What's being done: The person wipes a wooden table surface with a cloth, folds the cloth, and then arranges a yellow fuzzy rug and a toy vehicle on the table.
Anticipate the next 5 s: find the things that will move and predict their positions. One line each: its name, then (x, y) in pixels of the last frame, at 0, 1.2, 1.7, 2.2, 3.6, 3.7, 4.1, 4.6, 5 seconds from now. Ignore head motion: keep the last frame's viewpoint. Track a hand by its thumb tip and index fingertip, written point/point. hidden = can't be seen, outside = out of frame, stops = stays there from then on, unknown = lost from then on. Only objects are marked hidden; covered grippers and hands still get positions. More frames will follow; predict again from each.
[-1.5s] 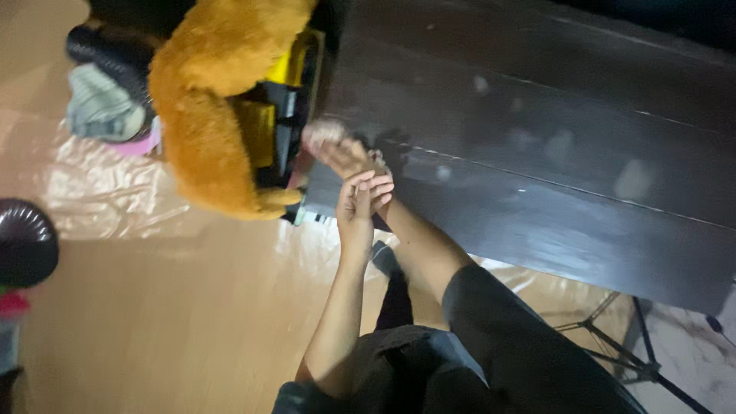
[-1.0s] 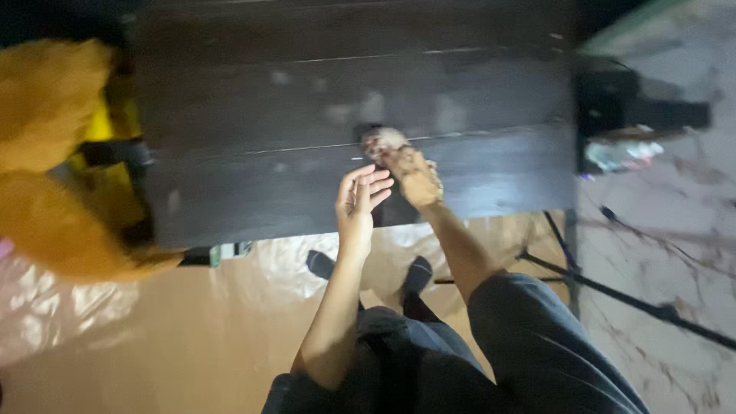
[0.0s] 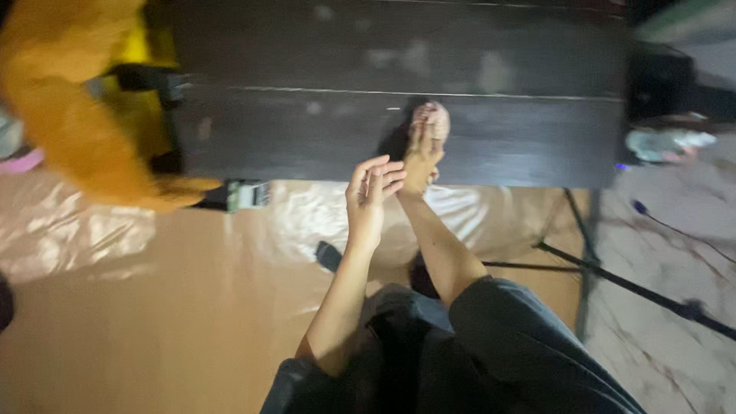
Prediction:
red and beige checkered cloth: (430, 121) (407, 158) (605, 170) (673, 59) (552, 147) (514, 153) (401, 162) (402, 165) (425, 164)
left hand: (376, 169)/(387, 160) (371, 176)/(383, 169) (527, 197)/(534, 193) (589, 119)/(589, 117) (522, 114)/(505, 75) (480, 111)/(473, 88) (373, 132)/(367, 125) (358, 140)/(360, 137) (381, 118)/(382, 117)
right hand: (414, 151)/(421, 123) (420, 186)/(407, 168) (584, 203)/(592, 172) (649, 91)/(660, 57) (598, 135)/(568, 99) (547, 134)/(529, 106) (420, 159)/(422, 137) (441, 128)/(435, 130) (501, 119)/(489, 119)

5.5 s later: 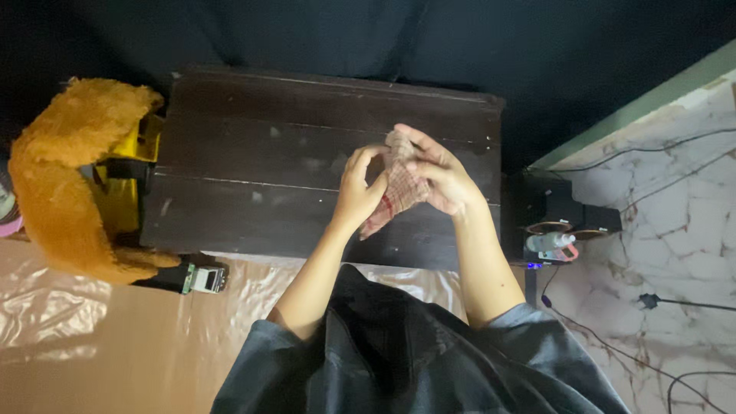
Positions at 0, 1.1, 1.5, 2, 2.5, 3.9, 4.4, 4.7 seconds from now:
red and beige checkered cloth: (398, 182) (362, 174) (362, 194) (357, 158) (359, 130) (361, 120) (367, 191) (367, 160)
left hand: (385, 173)/(384, 150) (327, 164)/(327, 161) (347, 150)/(352, 151) (311, 130)/(314, 135) (299, 95)/(297, 99) (314, 154)/(313, 157) (318, 169)/(315, 173) (301, 121)/(304, 130)
right hand: (410, 163)/(399, 128) (378, 142)/(376, 138) (365, 163)/(368, 145) (422, 168)/(421, 164) (419, 104)/(413, 96) (416, 176)/(410, 169) (418, 181)/(415, 178) (437, 150)/(437, 140)

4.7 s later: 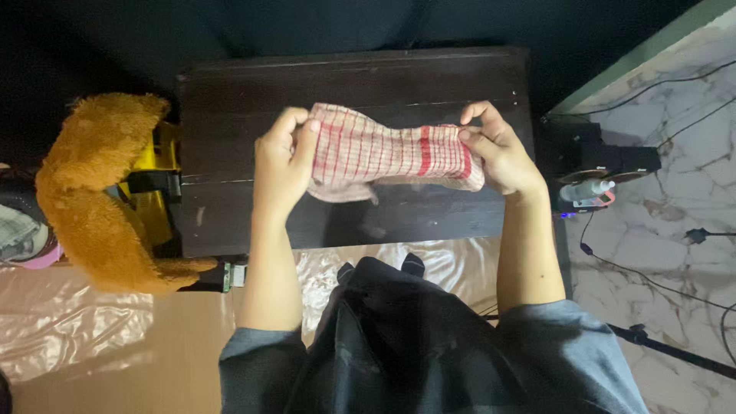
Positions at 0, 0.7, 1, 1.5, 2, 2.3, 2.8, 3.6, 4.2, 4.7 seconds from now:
red and beige checkered cloth: (389, 154) (393, 132) (400, 138) (397, 144) (393, 148) (393, 150) (376, 158) (362, 111) (373, 177) (380, 169)
left hand: (313, 122)/(317, 129) (372, 195)/(369, 182) (370, 218)/(372, 205) (364, 218)/(363, 215) (341, 210)/(337, 213) (342, 208)/(339, 210) (328, 191)/(325, 202) (319, 143)/(315, 133) (338, 241)/(337, 238) (332, 152)/(328, 153)
right hand: (465, 133)/(464, 123) (400, 200)/(408, 188) (384, 213)/(384, 189) (394, 214)/(398, 212) (389, 222)/(385, 194) (385, 229)/(373, 210) (419, 206)/(426, 199) (446, 113)/(443, 105) (427, 227)/(429, 229) (412, 132)/(413, 127)

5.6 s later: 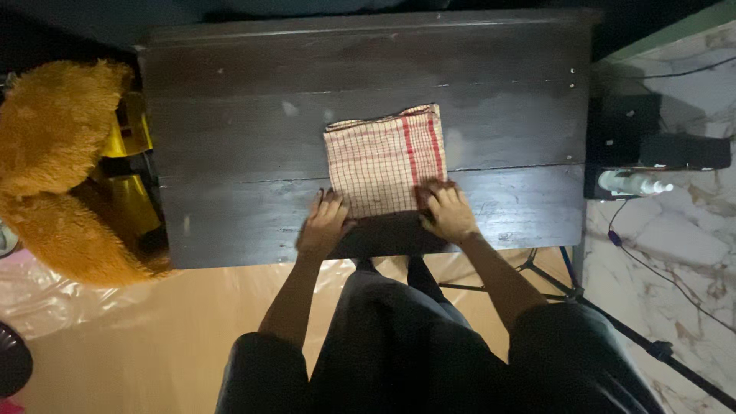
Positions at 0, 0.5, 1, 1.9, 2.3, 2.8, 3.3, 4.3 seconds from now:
red and beige checkered cloth: (386, 161) (394, 181) (393, 174) (379, 173) (382, 177) (396, 168) (401, 202) (559, 261)
left hand: (357, 227)/(344, 202) (346, 215)/(346, 211) (346, 178)/(331, 164) (372, 174)/(378, 159) (370, 185)/(369, 163) (382, 169)/(384, 174) (381, 186)/(386, 179) (564, 248)/(567, 245)
right hand: (425, 221)/(431, 197) (451, 193)/(452, 180) (437, 143)/(452, 137) (387, 196)/(391, 177) (399, 187)/(423, 168) (396, 193)/(401, 171) (401, 205)/(413, 197) (559, 271)/(548, 261)

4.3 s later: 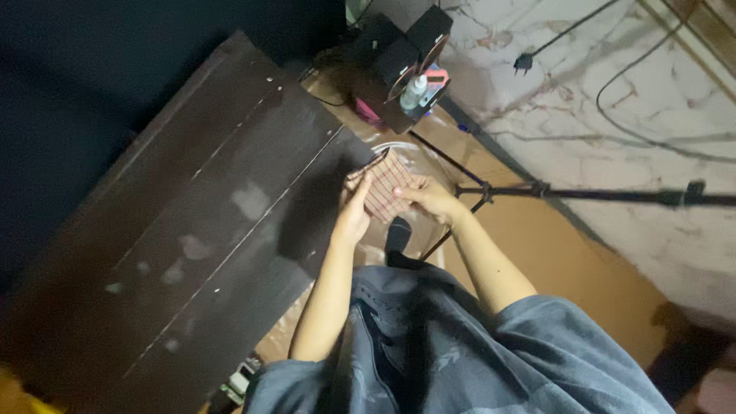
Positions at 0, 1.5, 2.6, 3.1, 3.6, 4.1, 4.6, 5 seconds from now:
red and beige checkered cloth: (384, 185) (429, 84) (429, 32) (397, 7) (405, 12) outside outside outside
small clear spray bottle: (413, 93) (460, 40) (459, 46) (468, 26) (458, 27) stops
left hand: (367, 178)/(375, 170) (425, 84)/(420, 83) (416, 33)/(408, 24) (379, 6)/(380, 5) (396, 4)/(381, 1) outside outside (340, 73)/(341, 63)
right hand: (395, 191)/(388, 189) (462, 30)/(479, 8) (461, 34)/(475, 10) outside (459, 1)/outside outside outside (384, 55)/(374, 44)

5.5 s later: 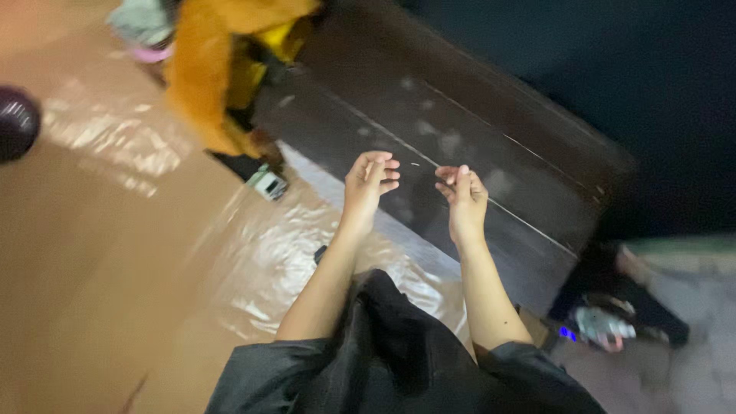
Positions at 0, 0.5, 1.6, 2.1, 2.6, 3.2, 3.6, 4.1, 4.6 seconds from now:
yellow fuzzy rug: (205, 63) (205, 63) (216, 55) (173, 30) (271, 90) (322, 153) (274, 113) (254, 124) (288, 197)
left hand: (380, 157)/(388, 157) (195, 174)/(201, 175) (123, 79)/(131, 81) (189, 84)/(154, 38) (238, 123)/(241, 84) (289, 156)/(294, 135) (241, 135)/(240, 106) (222, 120)/(237, 116) (309, 158)/(331, 166)
right hand: (463, 169)/(448, 178) (271, 148)/(269, 145) (204, 32)/(213, 35) (232, 23)/(222, 25) (336, 138)/(325, 134) (367, 158)/(361, 147) (313, 102)/(311, 93) (306, 134)/(309, 120) (333, 199)/(350, 187)

